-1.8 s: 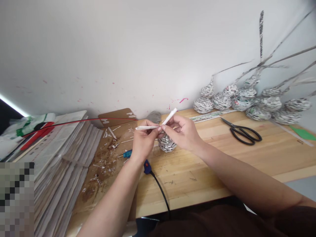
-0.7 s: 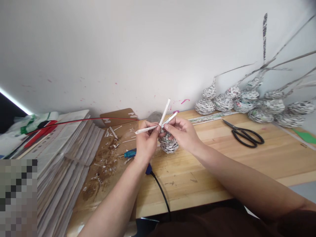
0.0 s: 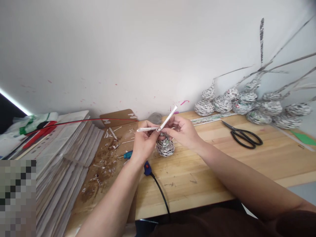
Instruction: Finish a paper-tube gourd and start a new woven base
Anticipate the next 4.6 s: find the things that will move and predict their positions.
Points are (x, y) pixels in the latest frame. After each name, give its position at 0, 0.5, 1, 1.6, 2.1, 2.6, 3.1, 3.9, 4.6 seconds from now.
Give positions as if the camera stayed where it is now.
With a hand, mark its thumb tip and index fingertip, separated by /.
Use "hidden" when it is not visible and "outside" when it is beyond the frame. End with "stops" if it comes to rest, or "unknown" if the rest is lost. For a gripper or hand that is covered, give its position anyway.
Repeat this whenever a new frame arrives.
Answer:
woven paper-tube gourd: (165, 144) (167, 143) (166, 138) (166, 138) (166, 138) (169, 139) (171, 143) (166, 143) (166, 145)
left hand: (164, 129)/(159, 130) (165, 130)/(161, 125) (164, 131)/(159, 123) (165, 130)/(161, 125) (164, 131)/(165, 127) (159, 125)/(159, 120) (166, 131)/(160, 121) (166, 128)/(161, 130) (163, 127)/(161, 127)
right hand: (161, 130)/(163, 127) (164, 128)/(165, 127) (166, 127)/(167, 130) (165, 126)/(168, 129) (165, 127)/(166, 128) (166, 125)/(169, 126) (165, 132)/(166, 131) (164, 130)/(167, 128) (165, 129)/(166, 128)

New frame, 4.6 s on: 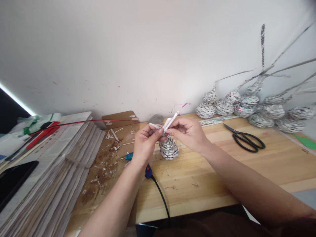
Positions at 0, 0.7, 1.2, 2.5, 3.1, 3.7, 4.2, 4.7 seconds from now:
woven paper-tube gourd: (168, 147) (166, 146) (165, 146) (163, 150) (163, 146) (164, 145) (150, 141) (163, 139)
left hand: (165, 129)/(163, 129) (165, 130)/(163, 131) (165, 131)/(162, 132) (168, 135)/(167, 133) (170, 136)/(166, 130) (168, 134)/(167, 132) (165, 138)/(171, 130) (165, 131)/(166, 124)
right hand: (167, 131)/(168, 130) (169, 130)/(167, 121) (170, 130)/(164, 126) (168, 133)/(167, 131) (168, 130)/(168, 131) (168, 131)/(173, 134) (171, 130)/(174, 133) (169, 129)/(171, 131)

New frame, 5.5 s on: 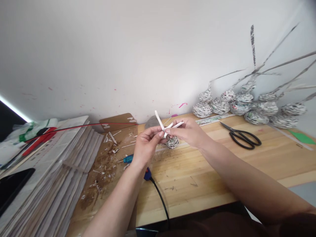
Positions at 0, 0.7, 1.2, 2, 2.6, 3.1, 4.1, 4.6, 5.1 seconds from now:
woven paper-tube gourd: (170, 140) (167, 141) (163, 142) (161, 147) (158, 148) (155, 139) (156, 138) (149, 136) (139, 136)
left hand: (165, 133)/(165, 128) (164, 132)/(162, 130) (159, 130)/(156, 131) (158, 130)/(156, 130) (162, 132)/(159, 126) (163, 132)/(157, 125) (159, 130)/(157, 131) (160, 133)/(160, 128) (157, 136)/(165, 126)
right hand: (164, 131)/(169, 133) (163, 129)/(167, 131) (164, 129)/(155, 122) (165, 129)/(158, 130) (159, 129)/(167, 129) (158, 127)/(164, 128) (160, 129)/(164, 132) (162, 128)/(166, 130) unknown

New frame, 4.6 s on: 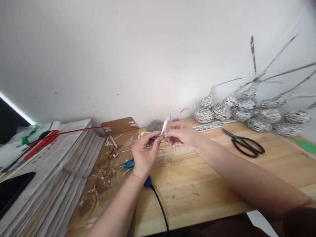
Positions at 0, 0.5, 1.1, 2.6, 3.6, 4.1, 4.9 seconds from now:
woven paper-tube gourd: (151, 142) (140, 141) (158, 143) (160, 145) (158, 146) (162, 145) (155, 147)
left hand: (161, 139)/(161, 134) (158, 141)/(166, 133) (161, 137)/(160, 132) (158, 134)/(156, 133) (156, 133)/(154, 134) (160, 135)/(159, 137) (165, 140)/(163, 138)

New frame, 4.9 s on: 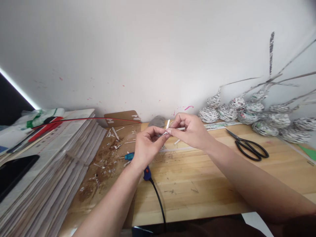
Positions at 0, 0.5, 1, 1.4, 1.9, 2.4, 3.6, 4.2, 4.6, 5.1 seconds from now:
woven paper-tube gourd: (159, 142) (160, 142) (156, 141) (106, 126) (109, 128) (150, 137) stops
blue hot glue gun: (141, 163) (141, 163) (141, 163) (139, 164) (161, 143) (197, 129) (196, 131) stops
left hand: (170, 135)/(167, 134) (166, 131)/(164, 131) (163, 131)/(163, 132) (130, 119)/(131, 118) (125, 117)/(128, 115) (155, 127)/(155, 127) (157, 131)/(160, 129) (159, 132)/(161, 130) stops
right hand: (168, 130)/(174, 130) (165, 129)/(166, 130) (166, 123)/(168, 130) (140, 159)/(153, 164) (162, 152)/(165, 151) (193, 137)/(187, 143) (191, 141)/(193, 149) (190, 142)/(195, 152) (192, 141)/(196, 152) (192, 141)/(198, 154)

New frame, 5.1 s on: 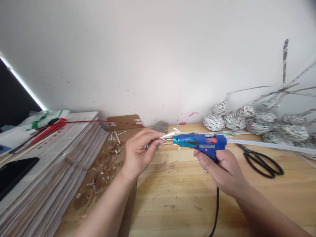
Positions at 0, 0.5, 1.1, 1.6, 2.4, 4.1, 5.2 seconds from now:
woven paper-tube gourd: (149, 145) (155, 145) (160, 146) (160, 147) (137, 133) (139, 152) (171, 159)
blue hot glue gun: (204, 144) (204, 148) (201, 154) (198, 157) (192, 136) (123, 160) (123, 160)
left hand: (162, 141)/(165, 137) (162, 142)/(165, 139) (163, 142)/(165, 140) (163, 141)/(164, 140) (131, 125)/(131, 125) (157, 145)/(159, 146) (166, 140)/(159, 136)
right hand: (197, 153)/(203, 167) (196, 156)/(195, 161) (194, 160)/(195, 158) (193, 161)/(194, 156) (194, 136)/(187, 152) (108, 160)/(120, 160) (163, 132)/(168, 130)

